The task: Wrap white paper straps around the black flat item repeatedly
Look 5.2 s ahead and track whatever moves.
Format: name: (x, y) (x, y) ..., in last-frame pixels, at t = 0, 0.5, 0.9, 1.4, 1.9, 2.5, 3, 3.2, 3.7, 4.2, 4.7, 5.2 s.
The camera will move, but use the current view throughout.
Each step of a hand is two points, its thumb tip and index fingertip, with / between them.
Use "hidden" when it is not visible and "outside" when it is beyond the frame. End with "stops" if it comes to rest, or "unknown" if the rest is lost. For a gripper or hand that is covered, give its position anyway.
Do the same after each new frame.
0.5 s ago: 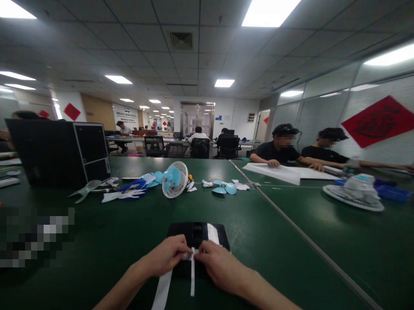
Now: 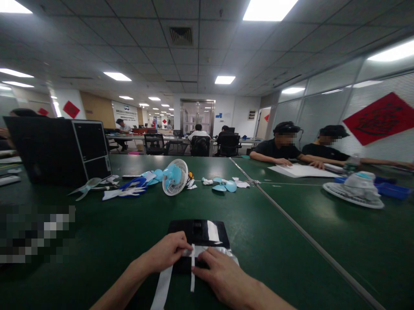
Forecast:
black flat monitor base: (197, 245) (197, 245) (197, 245) (197, 245) (197, 245) (198, 245) (198, 247) (218, 243) (298, 262) stops
silver strip with white paper straps: (195, 251) (196, 251) (196, 252) (196, 251) (196, 251) (196, 252) (197, 253) (215, 246) (283, 250) (286, 250) hidden hidden
left hand: (186, 251)/(195, 254) (188, 251)/(196, 255) (188, 251)/(194, 256) (185, 252)/(190, 257) (178, 253)/(184, 256) (153, 225)/(154, 219) stops
right hand: (204, 280)/(190, 271) (203, 291)/(189, 279) (210, 267)/(199, 260) (227, 261)/(217, 262) (230, 259)/(223, 262) (213, 239)/(208, 226) (204, 224)/(204, 218) (229, 227)/(229, 221) (305, 246)/(307, 249) (328, 277)/(337, 290) unknown

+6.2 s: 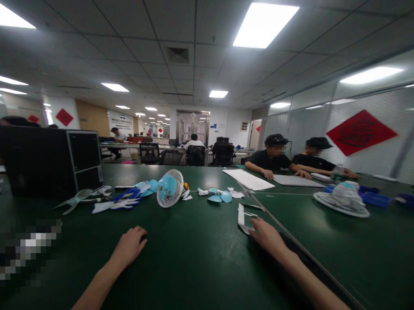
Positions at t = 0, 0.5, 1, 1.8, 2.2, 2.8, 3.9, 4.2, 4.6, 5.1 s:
black flat monitor base: (285, 263) (280, 262) (249, 274) (198, 269) (193, 270) (191, 262) stops
silver strip with white paper straps: (245, 226) (243, 222) (243, 222) (243, 213) (242, 217) (248, 212) (257, 203) (257, 203) (249, 199) (196, 232)
left hand: (146, 240)/(148, 234) (146, 240)/(148, 234) (147, 241)/(148, 234) (179, 265)/(178, 237) (178, 263)/(175, 237) (178, 257)/(174, 234) (177, 256)/(173, 232) (177, 255)/(173, 233) (177, 254)/(174, 232) (158, 219)/(166, 224)
right hand: (253, 230)/(251, 225) (297, 258)/(298, 257) (260, 270)/(251, 261) (234, 224)/(233, 215) (238, 225)/(240, 222) (252, 221)/(250, 222) (266, 214)/(262, 212) (265, 214)/(262, 212) (258, 209)/(255, 205) (225, 240)/(220, 237)

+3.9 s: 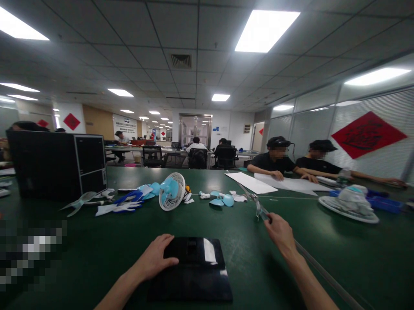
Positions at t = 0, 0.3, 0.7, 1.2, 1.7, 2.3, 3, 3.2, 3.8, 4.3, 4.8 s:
silver strip with white paper straps: (259, 207) (259, 207) (250, 203) (196, 236) (191, 256) (189, 273) stops
left hand: (177, 260)/(173, 236) (178, 260)/(174, 237) (178, 258)/(174, 236) (159, 222)/(167, 228) (169, 252)/(169, 257) (165, 272)/(164, 272) (170, 273)/(179, 272) (178, 273)/(185, 276) (179, 273)/(186, 277) (179, 273)/(185, 277) (175, 272)/(181, 277)
right hand: (268, 218)/(264, 217) (267, 219)/(264, 217) (259, 214)/(257, 210) (225, 245)/(221, 242) (223, 262)/(218, 261) (221, 276)/(216, 273) (221, 274)/(216, 271) (218, 273)/(212, 276) (194, 303)/(183, 290) (194, 301)/(181, 288) (218, 277)/(210, 284)

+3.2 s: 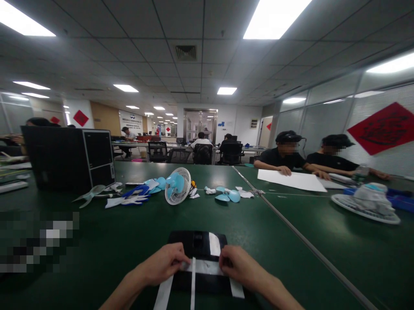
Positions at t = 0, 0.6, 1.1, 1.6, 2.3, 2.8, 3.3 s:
black flat monitor base: (197, 259) (197, 259) (197, 259) (197, 259) (197, 259) (197, 261) (260, 261)
silver strip with white paper straps: (197, 265) (195, 265) (195, 265) (196, 267) (196, 266) (196, 266) (243, 253)
left hand: (185, 266)/(192, 269) (186, 266)/(193, 270) (186, 266)/(192, 270) (182, 265)/(188, 270) (171, 268)/(175, 265) (159, 238)/(161, 238) (154, 241)/(152, 233)
right hand: (225, 268)/(219, 270) (201, 296)/(190, 282) (201, 294)/(188, 281) (225, 272)/(217, 278) (223, 270)/(220, 272) (198, 243)/(197, 234) (262, 243)/(262, 244)

